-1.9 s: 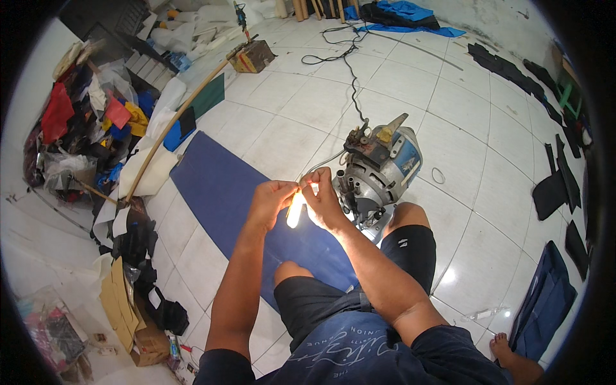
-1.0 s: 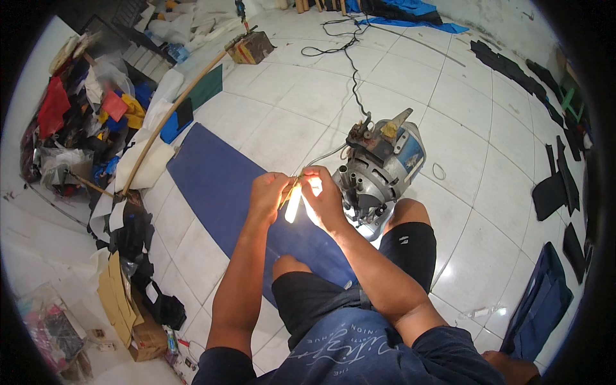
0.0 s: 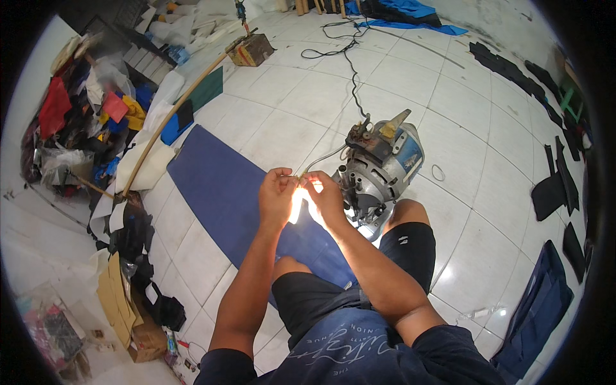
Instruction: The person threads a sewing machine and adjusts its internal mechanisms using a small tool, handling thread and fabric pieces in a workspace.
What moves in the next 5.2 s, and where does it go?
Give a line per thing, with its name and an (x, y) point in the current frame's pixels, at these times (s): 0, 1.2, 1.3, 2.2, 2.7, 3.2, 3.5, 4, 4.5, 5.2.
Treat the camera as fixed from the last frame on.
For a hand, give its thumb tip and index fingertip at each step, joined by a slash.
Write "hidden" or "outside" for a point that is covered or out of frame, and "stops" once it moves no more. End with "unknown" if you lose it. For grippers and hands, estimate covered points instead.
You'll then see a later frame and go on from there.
small tube lamp on a flexible neck: (295, 206) (296, 205) (297, 205) (294, 199) (292, 203) (274, 204) (277, 195) hidden hidden hidden
thin yellow rubber band: (297, 183) (291, 185) (292, 187) (288, 186) (284, 194) hidden hidden hidden hidden hidden
left hand: (294, 178)/(290, 172) (286, 176)/(277, 166) (287, 177)/(277, 167) (287, 172)/(280, 159) (287, 172)/(291, 172) (279, 173)/(276, 173) (276, 174)/(279, 170) (273, 175)/(275, 173) stops
right hand: (303, 181)/(303, 179) (303, 188)/(298, 181) (304, 188)/(298, 183) (291, 178)/(293, 174) (291, 174)/(290, 171) (276, 175)/(282, 174) (278, 171)/(284, 170) (278, 162)/(282, 163) (282, 161)/(284, 165) (276, 162)/(277, 161)

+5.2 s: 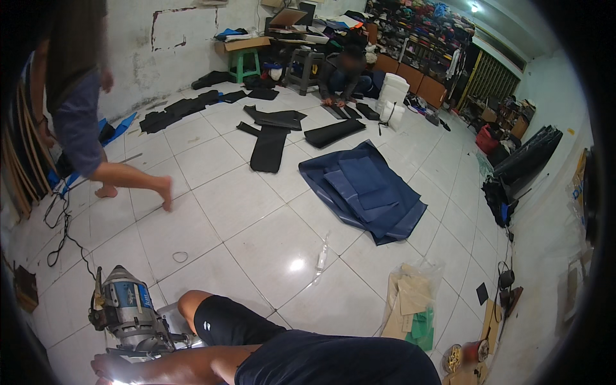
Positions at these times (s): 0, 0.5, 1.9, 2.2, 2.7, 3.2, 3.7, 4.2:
left hand: (114, 384)/(113, 382) (118, 384)/(117, 383) (131, 369)/(121, 366) (124, 376)/(111, 370) (117, 378)/(121, 381) (121, 379)/(126, 381) (133, 384)/(136, 383) (127, 372)/(126, 364)
right hand: (100, 374)/(100, 373) (135, 384)/(127, 377) (105, 360)/(103, 355) (100, 368)/(101, 365) (94, 370)/(91, 366) (105, 364)/(105, 364) (106, 365)/(107, 365) (109, 362)/(108, 361)

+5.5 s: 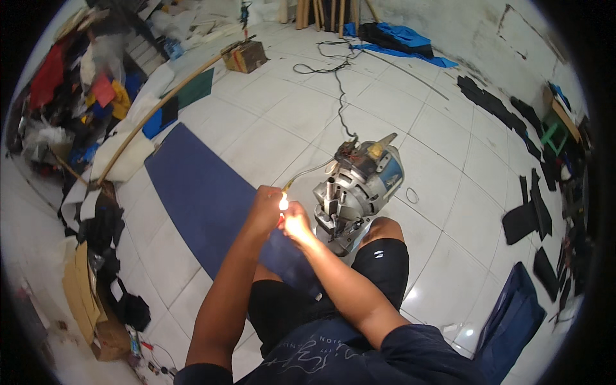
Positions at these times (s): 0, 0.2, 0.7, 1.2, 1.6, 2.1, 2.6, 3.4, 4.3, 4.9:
small tube lamp on a flexible neck: (283, 207) (277, 208) (277, 209) (287, 202) (288, 201) (285, 203) (276, 211) (295, 227) (293, 232) (281, 228)
thin yellow rubber band: hidden hidden hidden hidden hidden (295, 176) (294, 206) (283, 210) (290, 215) (287, 214)
left hand: (282, 198)/(281, 206) (274, 196)/(275, 201) (277, 200)/(281, 197) (280, 194)/(286, 190) (283, 192)/(288, 190) (284, 194)/(285, 193) (276, 196)/(284, 195) (275, 207)/(267, 212) (288, 214)/(283, 214) (285, 213)/(281, 223)
right hand: (282, 209)/(281, 208) (251, 187)/(250, 185) (266, 202)/(260, 194) (295, 235)/(296, 230) (284, 184)/(284, 175) (313, 161)/(318, 157) (316, 215)/(319, 214) (301, 223)/(298, 221) (294, 221)/(294, 222) (294, 215)/(292, 218)

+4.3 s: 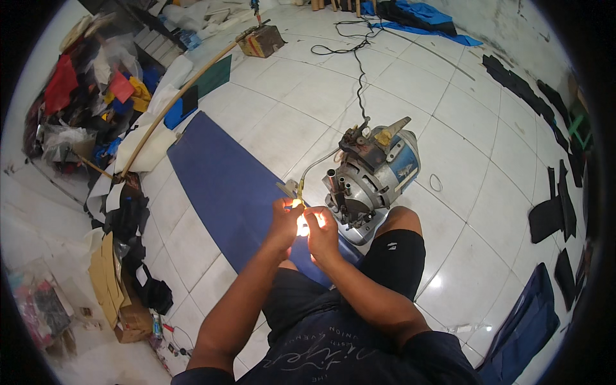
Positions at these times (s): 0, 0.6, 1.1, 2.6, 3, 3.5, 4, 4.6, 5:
small tube lamp on a flexible neck: (302, 222) (289, 219) (292, 220) (292, 218) (298, 219) (295, 218) (298, 220) (296, 219) (293, 216)
thin yellow rubber band: (299, 205) (295, 204) (301, 205) (292, 223) (302, 207) (300, 211) (306, 214) (303, 215) (299, 210)
left hand: (297, 205)/(294, 204) (292, 204)/(289, 214) (294, 203)/(296, 211) (302, 204)/(302, 204) (304, 207)/(299, 205) (301, 201)/(306, 200) (300, 198)/(308, 204) (296, 198)/(306, 201) (289, 200)/(305, 194)
right hand: (303, 212)/(304, 213) (302, 206)/(301, 208) (310, 205)/(309, 207) (278, 233)/(276, 240) (301, 216)/(302, 212) (300, 222)/(301, 220) (314, 211)/(316, 210) (309, 223)/(314, 220) (293, 227)/(295, 225)

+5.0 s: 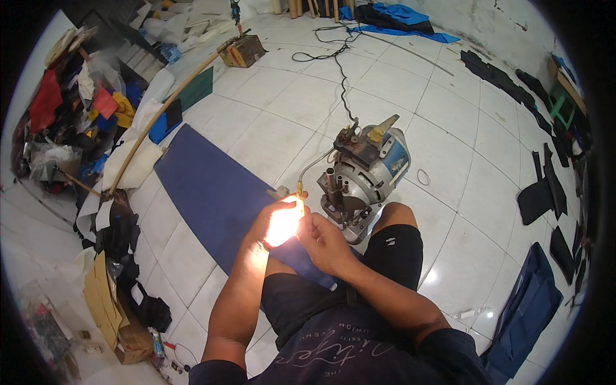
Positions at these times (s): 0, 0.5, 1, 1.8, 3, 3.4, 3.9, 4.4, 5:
thin yellow rubber band: (302, 210) (308, 214) (308, 219) (307, 222) (305, 218) (303, 206) (305, 207) (291, 201) (279, 189)
left hand: (291, 202)/(305, 195) (291, 200)/(305, 195) (291, 203)/(306, 199) (295, 202)/(307, 197) (293, 202)/(305, 198) (295, 203)/(300, 192) (297, 206)/(304, 194) (301, 209)/(305, 194) (304, 203)/(308, 198)
right hand: (298, 227)/(299, 225) (314, 219)/(318, 218) (314, 235)/(315, 224) (300, 238)/(295, 228) (311, 220)/(309, 220) (314, 210)/(314, 209) (317, 214)/(316, 211) (287, 196)/(292, 189) (255, 196)/(261, 188)

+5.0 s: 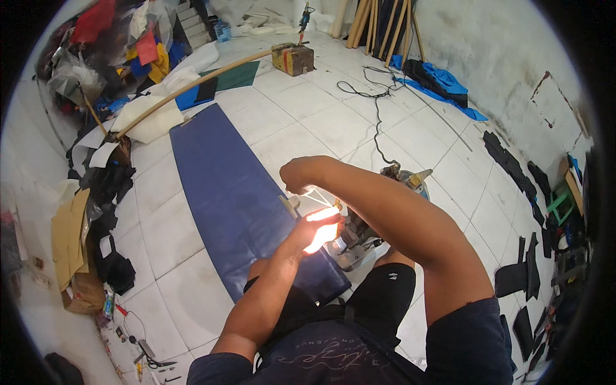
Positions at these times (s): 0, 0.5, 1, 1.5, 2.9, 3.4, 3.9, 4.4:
thin yellow rubber band: (317, 196) (335, 204) (356, 220) (338, 222) (339, 230) (340, 229) (335, 235) (333, 232)
right hand: (293, 194)/(300, 189) (331, 197)/(340, 191) (374, 233)/(377, 234) (327, 259)/(332, 250) (350, 232)/(348, 232) (345, 234)/(343, 234) (339, 242)/(332, 248) (336, 246)/(338, 244)

